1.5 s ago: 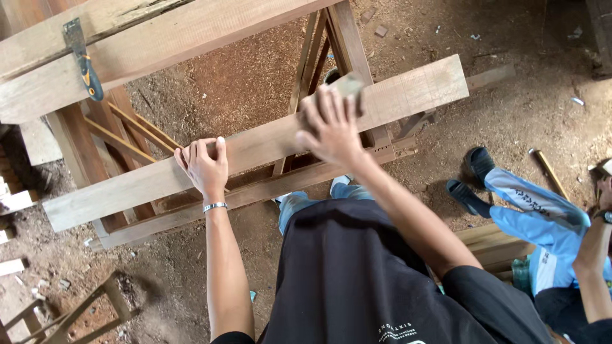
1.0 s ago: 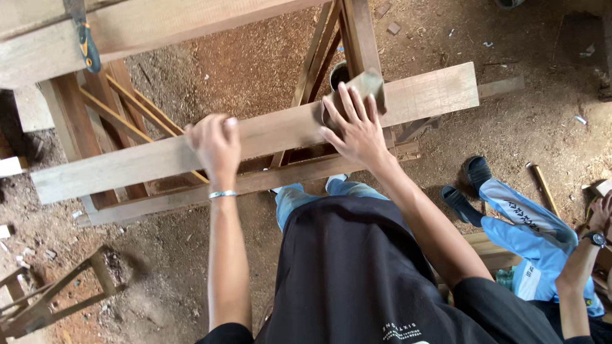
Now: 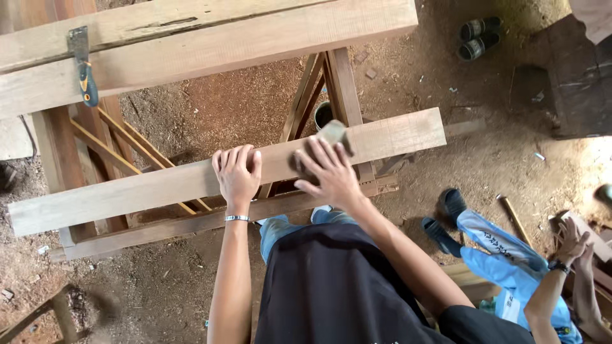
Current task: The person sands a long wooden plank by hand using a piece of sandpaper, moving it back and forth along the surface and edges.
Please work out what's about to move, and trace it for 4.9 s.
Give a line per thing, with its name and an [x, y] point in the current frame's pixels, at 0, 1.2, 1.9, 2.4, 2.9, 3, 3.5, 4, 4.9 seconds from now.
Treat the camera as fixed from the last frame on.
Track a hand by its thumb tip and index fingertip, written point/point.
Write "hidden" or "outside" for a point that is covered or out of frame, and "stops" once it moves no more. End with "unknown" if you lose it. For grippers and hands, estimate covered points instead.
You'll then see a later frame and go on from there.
folded olive-brown sandpaper: [321, 147] [316, 151] [307, 140] [326, 137] [326, 142] [323, 139] [320, 132] [321, 139] [326, 121]
left hand: [258, 152]/[251, 147] [247, 158]/[242, 155] [245, 155]/[239, 152] [246, 152]/[240, 148] [247, 152]/[240, 147] [246, 149]/[241, 146] [238, 148]/[231, 144] [237, 150]/[234, 144] [244, 143]/[245, 139]
right hand: [297, 183]/[299, 147] [293, 180]/[293, 146] [277, 172]/[282, 134] [294, 162]/[301, 128] [308, 164]/[303, 139] [304, 160]/[301, 134] [301, 156]/[298, 129] [306, 163]/[302, 138] [300, 146]/[301, 119]

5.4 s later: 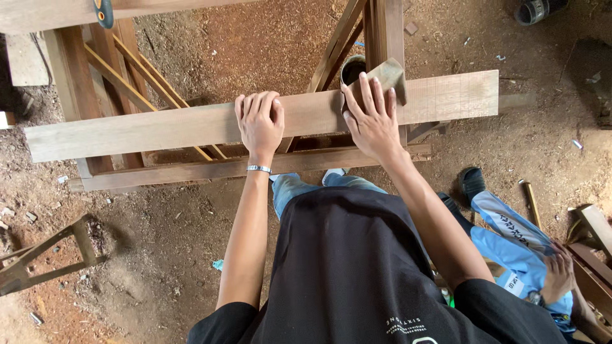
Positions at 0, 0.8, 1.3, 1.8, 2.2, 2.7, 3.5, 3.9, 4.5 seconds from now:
folded olive-brown sandpaper: [375, 90] [384, 108] [373, 109] [365, 103] [359, 103] [363, 108] [387, 92] [378, 104] [363, 100]
left hand: [276, 102]/[276, 96] [327, 95]/[334, 74] [289, 99]/[283, 76] [279, 105]/[274, 90] stops
right hand: [347, 115]/[344, 85] [355, 131]/[362, 102] [342, 138]/[342, 110] [330, 141]/[330, 109] [320, 138]/[326, 103] [327, 146]/[331, 114] [345, 125]/[355, 92] [346, 138]/[357, 104] [330, 144]/[340, 102]

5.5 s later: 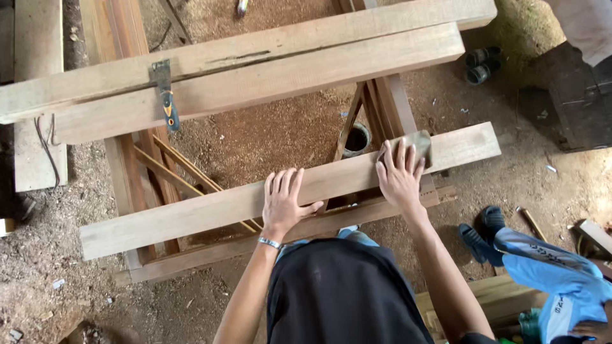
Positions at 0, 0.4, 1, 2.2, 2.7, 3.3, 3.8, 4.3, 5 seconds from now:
folded olive-brown sandpaper: [404, 152] [344, 172] [318, 178] [354, 163] [330, 169] [317, 168] [314, 179] [299, 183] [306, 187]
left hand: [321, 205]/[299, 169] [321, 207]/[300, 166] [292, 212]/[277, 170] [298, 207]/[280, 168] [294, 206]/[274, 168] [290, 206]/[270, 165] [288, 213]/[266, 171] [261, 218]/[231, 180] [259, 221]/[232, 183]
right hand: [380, 165]/[389, 142] [331, 178]/[331, 161] [301, 192]/[305, 167] [332, 178]/[336, 152] [310, 184]/[312, 160] [298, 183]/[301, 157] [296, 195]/[298, 169] [290, 210]/[282, 185] [298, 211]/[286, 189]

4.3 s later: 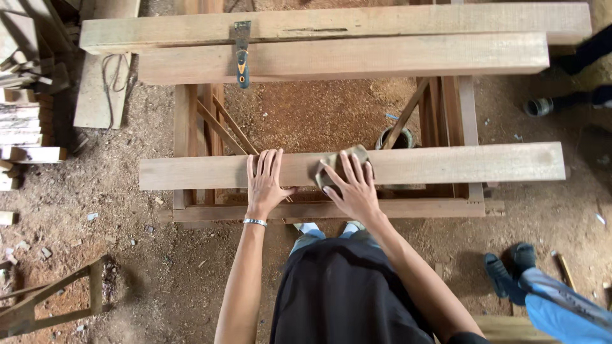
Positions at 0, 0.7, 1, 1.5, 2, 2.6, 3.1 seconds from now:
folded olive-brown sandpaper: [342, 166] [349, 172] [334, 164] [329, 172] [287, 176] [273, 176] [260, 172]
left hand: [296, 192]/[280, 148] [293, 194]/[280, 151] [291, 192]/[281, 151] [273, 189]/[256, 154] [206, 165]/[205, 160] stops
right hand: [327, 189]/[326, 164] [334, 192]/[330, 168] [316, 180]/[315, 155] [311, 182]/[317, 158] [271, 188]/[273, 164] [259, 194]/[259, 172] [248, 190]/[241, 169]

